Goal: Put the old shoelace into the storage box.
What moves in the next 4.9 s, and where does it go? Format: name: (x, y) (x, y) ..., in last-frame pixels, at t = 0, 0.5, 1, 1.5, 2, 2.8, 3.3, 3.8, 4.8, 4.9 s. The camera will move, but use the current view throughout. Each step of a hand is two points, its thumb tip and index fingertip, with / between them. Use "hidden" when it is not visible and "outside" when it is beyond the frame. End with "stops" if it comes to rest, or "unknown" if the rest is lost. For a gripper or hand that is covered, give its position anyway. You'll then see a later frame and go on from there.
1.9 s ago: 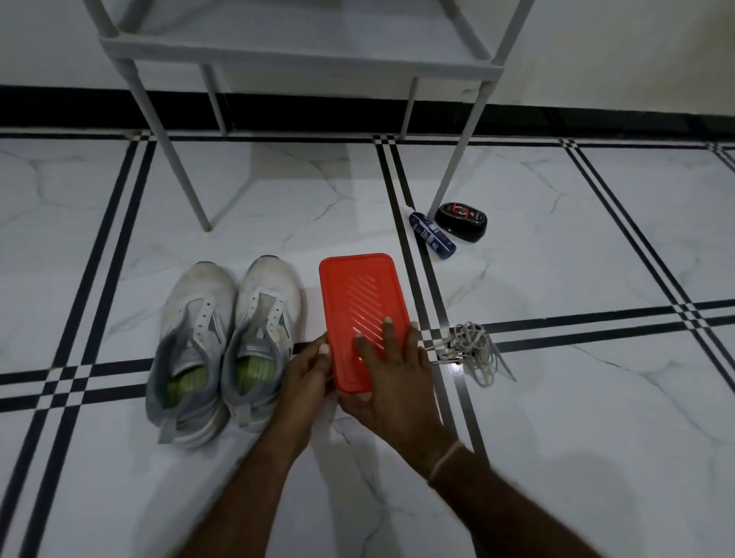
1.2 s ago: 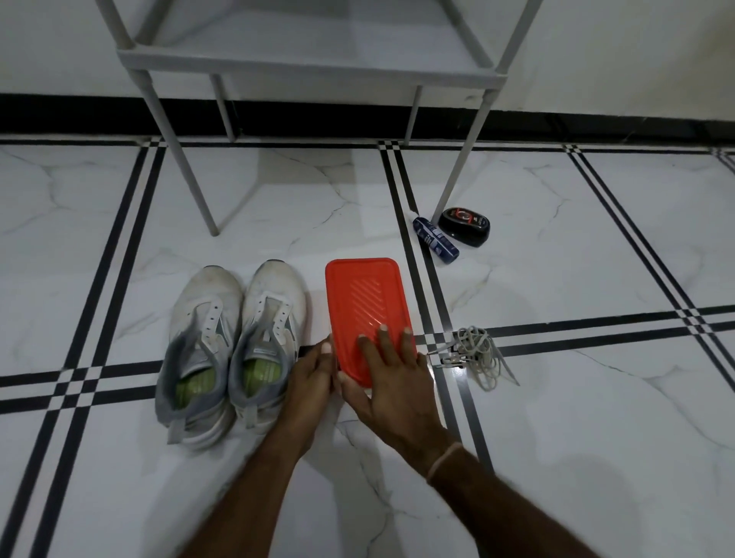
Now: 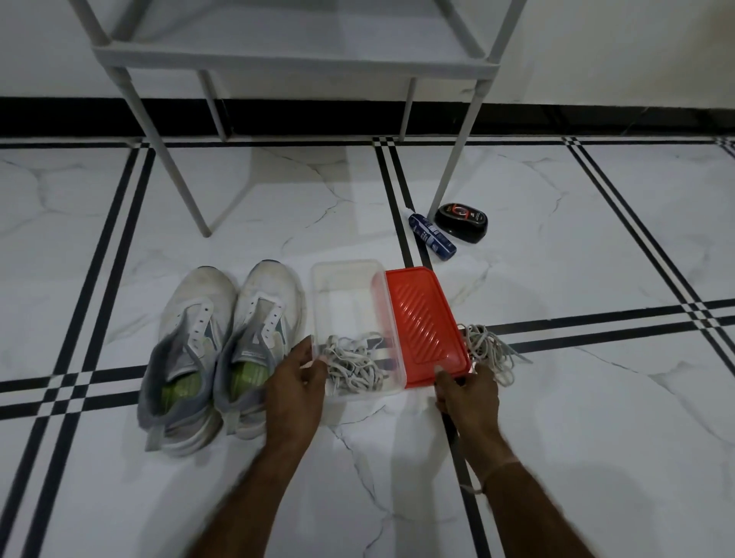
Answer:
old greyish shoelace bundle: (488, 350) (488, 350) (488, 350) (488, 350) (488, 350) (488, 350) (488, 350) (468, 343) (507, 284) (490, 277)
white shoelace: (353, 361) (338, 354) (347, 355) (405, 359) (420, 447) (419, 483) (425, 460) stops
left hand: (320, 355)/(312, 335) (319, 341)/(308, 327) (324, 339)/(307, 310) (374, 337)/(376, 328) (367, 408)/(346, 374) (347, 376)/(335, 374) (342, 382)/(318, 361) (458, 360)/(454, 337) (509, 276)/(522, 287) (504, 279)/(511, 295)
right hand: (432, 362)/(450, 360) (344, 371)/(345, 322) (335, 366)/(345, 361) (388, 345)/(383, 327) (404, 468)/(413, 447) (402, 449)/(404, 457) (385, 379)/(389, 359) (452, 350)/(487, 334) (519, 271)/(488, 274) (503, 258)/(471, 271)

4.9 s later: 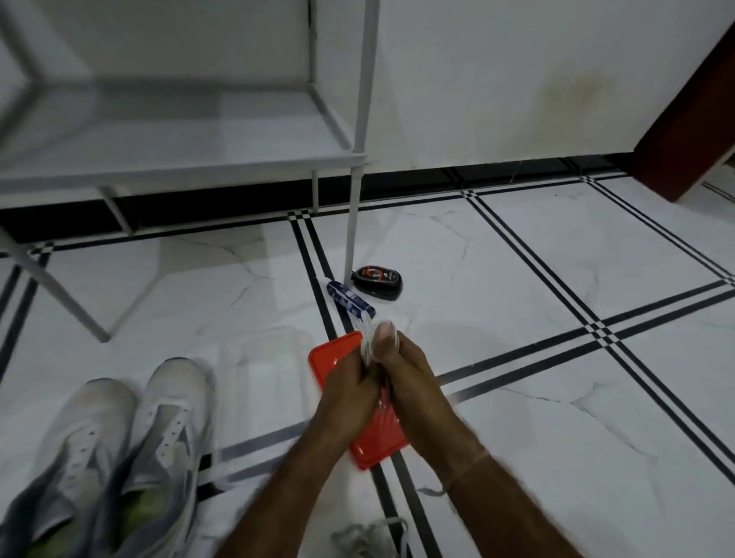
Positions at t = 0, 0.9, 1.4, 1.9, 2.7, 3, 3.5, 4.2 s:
red plastic lid: (365, 403) (365, 403) (332, 391) (318, 374) (252, 398) (247, 401) (264, 413) (248, 429)
clear plastic storage box: (260, 405) (246, 390) (264, 401) (272, 404) (263, 478) (268, 481) (287, 497) (265, 511)
old greyish shoelace bundle: (371, 345) (241, 404) (248, 104) stops
left hand: (387, 343)/(399, 357) (210, 416)/(196, 421) (226, 421)/(211, 432) (235, 426)/(220, 439) (202, 416)/(201, 392) (209, 416)/(198, 392) (216, 428)/(195, 395) (203, 433)/(222, 431)
right hand: (377, 325)/(357, 338) (227, 370)/(257, 356) (329, 378)/(358, 353) (315, 385)/(322, 373) (249, 419)/(282, 355) (254, 417)/(280, 361) (264, 340)/(270, 322) (278, 426)/(270, 429)

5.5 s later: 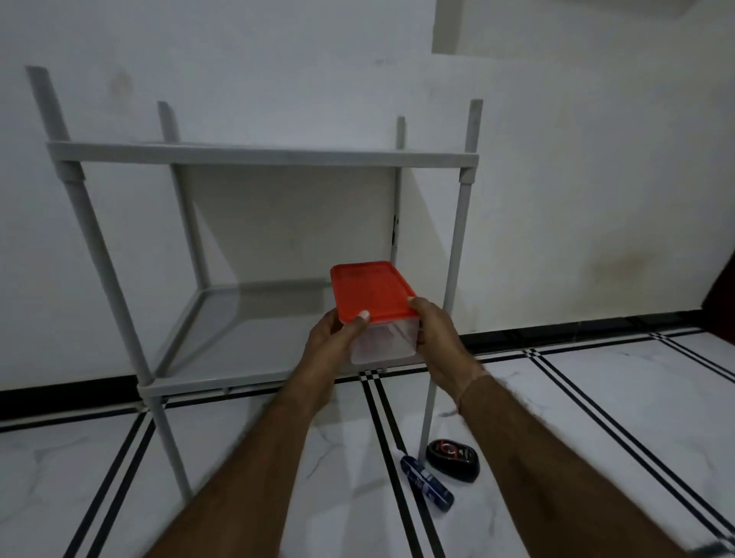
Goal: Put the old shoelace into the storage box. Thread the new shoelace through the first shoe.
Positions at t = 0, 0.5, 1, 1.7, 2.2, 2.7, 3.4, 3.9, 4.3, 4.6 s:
red plastic lid: (373, 290) (369, 292) (373, 308) stops
left hand: (368, 313)/(365, 303) (365, 312)/(356, 305) (367, 341)/(346, 325) outside outside outside outside outside outside outside
right hand: (409, 294)/(397, 306) (401, 295)/(392, 313) (407, 331)/(411, 324) outside outside outside outside outside outside outside

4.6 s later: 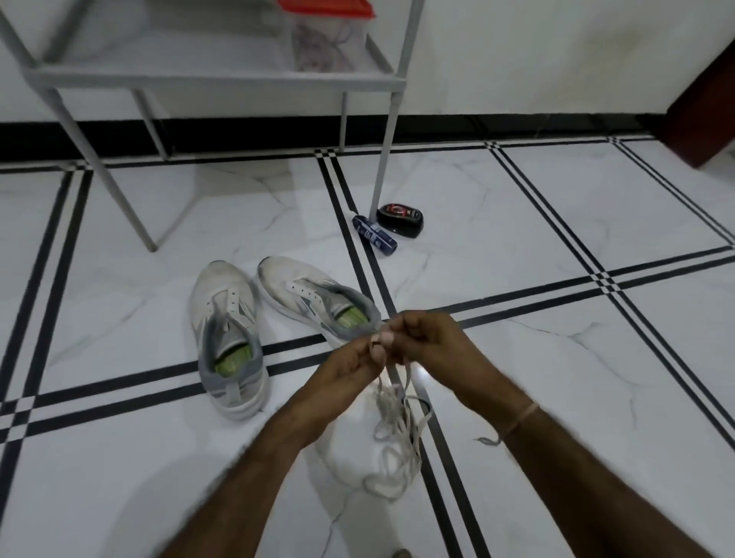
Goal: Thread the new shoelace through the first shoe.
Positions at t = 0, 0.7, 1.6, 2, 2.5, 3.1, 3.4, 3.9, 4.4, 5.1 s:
white shoelace: (393, 405) (393, 263) (303, 289) (282, 279) (285, 277) (284, 281) (275, 295) (278, 289) (236, 293) (290, 314)
white and grey sneaker: (227, 337) (227, 337) (227, 337) (227, 337) (227, 337) (227, 337) (227, 337) (227, 337) (222, 314) (236, 386)
left hand: (386, 345)/(403, 341) (342, 260)/(356, 291) (291, 232)/(299, 278) (279, 247)/(287, 286) (264, 251)/(263, 290) (230, 275)/(237, 278) (272, 255)/(269, 269) (220, 269)/(222, 279) (210, 265)/(212, 270) (212, 347)/(214, 353)
right hand: (385, 335)/(382, 343) (405, 187)/(396, 191) (296, 249)/(299, 264) (280, 256)/(273, 252) (257, 273)/(260, 275) (293, 240)/(288, 264) (284, 248)/(273, 241) (296, 258)/(291, 255) (234, 287)/(237, 294) (237, 334)/(234, 333)

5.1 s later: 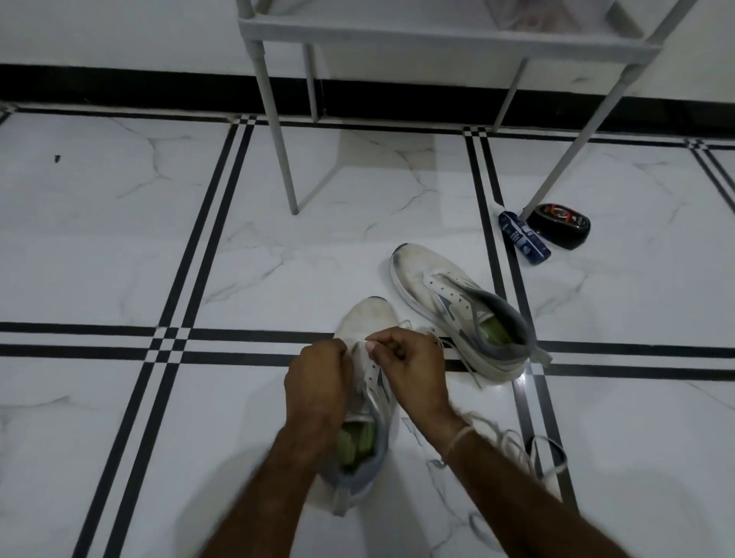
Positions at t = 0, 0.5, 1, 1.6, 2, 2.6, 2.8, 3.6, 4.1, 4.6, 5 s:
white shoelace: (423, 335) (429, 349) (422, 349) (374, 359) (377, 363) (366, 357) (360, 358) (365, 361) (408, 340) (437, 330) (456, 318)
white and grey sneaker: (362, 400) (365, 410) (364, 412) (360, 407) (361, 412) stops
left hand: (344, 351)/(343, 356) (347, 358)/(347, 353) (345, 357)/(347, 362) (350, 354)/(339, 358) (335, 341)/(324, 342) (333, 340)/(333, 344) (348, 358)/(345, 353) (349, 356)/(341, 360) (346, 358)/(339, 362) (344, 356)/(346, 352) (338, 364)/(346, 351)
right hand: (371, 345)/(368, 344) (362, 358)/(362, 361) (358, 368)/(356, 363) (366, 366)/(366, 355) (363, 368)/(364, 360) (383, 354)/(376, 359) (380, 357)/(373, 361) (385, 356)/(382, 358) (434, 326)/(430, 315) (485, 284)/(485, 271) (380, 367)/(370, 350)

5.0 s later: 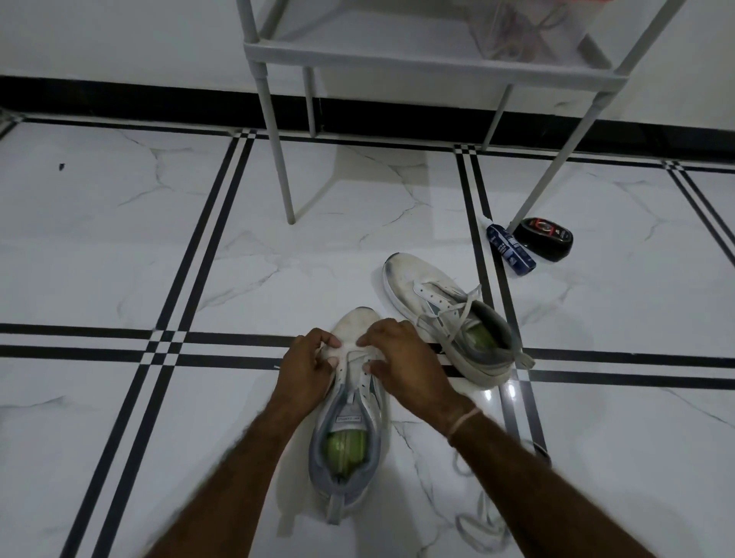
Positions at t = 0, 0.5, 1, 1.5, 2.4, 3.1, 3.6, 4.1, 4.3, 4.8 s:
white shoelace: (442, 319) (429, 322) (369, 349) (380, 330) (362, 354) (356, 353) (360, 356) (381, 333) (373, 324) (369, 315)
left hand: (330, 363)/(337, 350) (319, 361)/(324, 360) (338, 341)/(314, 327) (356, 350)/(358, 339) (319, 349)/(318, 361) (334, 354)/(331, 353) (333, 360)/(333, 359) (365, 318)/(364, 302) (331, 305)/(339, 329) (346, 306)/(348, 302)
right hand: (369, 365)/(360, 349) (357, 367)/(353, 356) (360, 352)/(366, 351) (394, 315)/(390, 335) (373, 355)/(371, 359) (379, 351)/(372, 356) (381, 353)/(375, 361) (401, 324)/(394, 323) (417, 315)/(411, 315) (414, 317)/(402, 318)

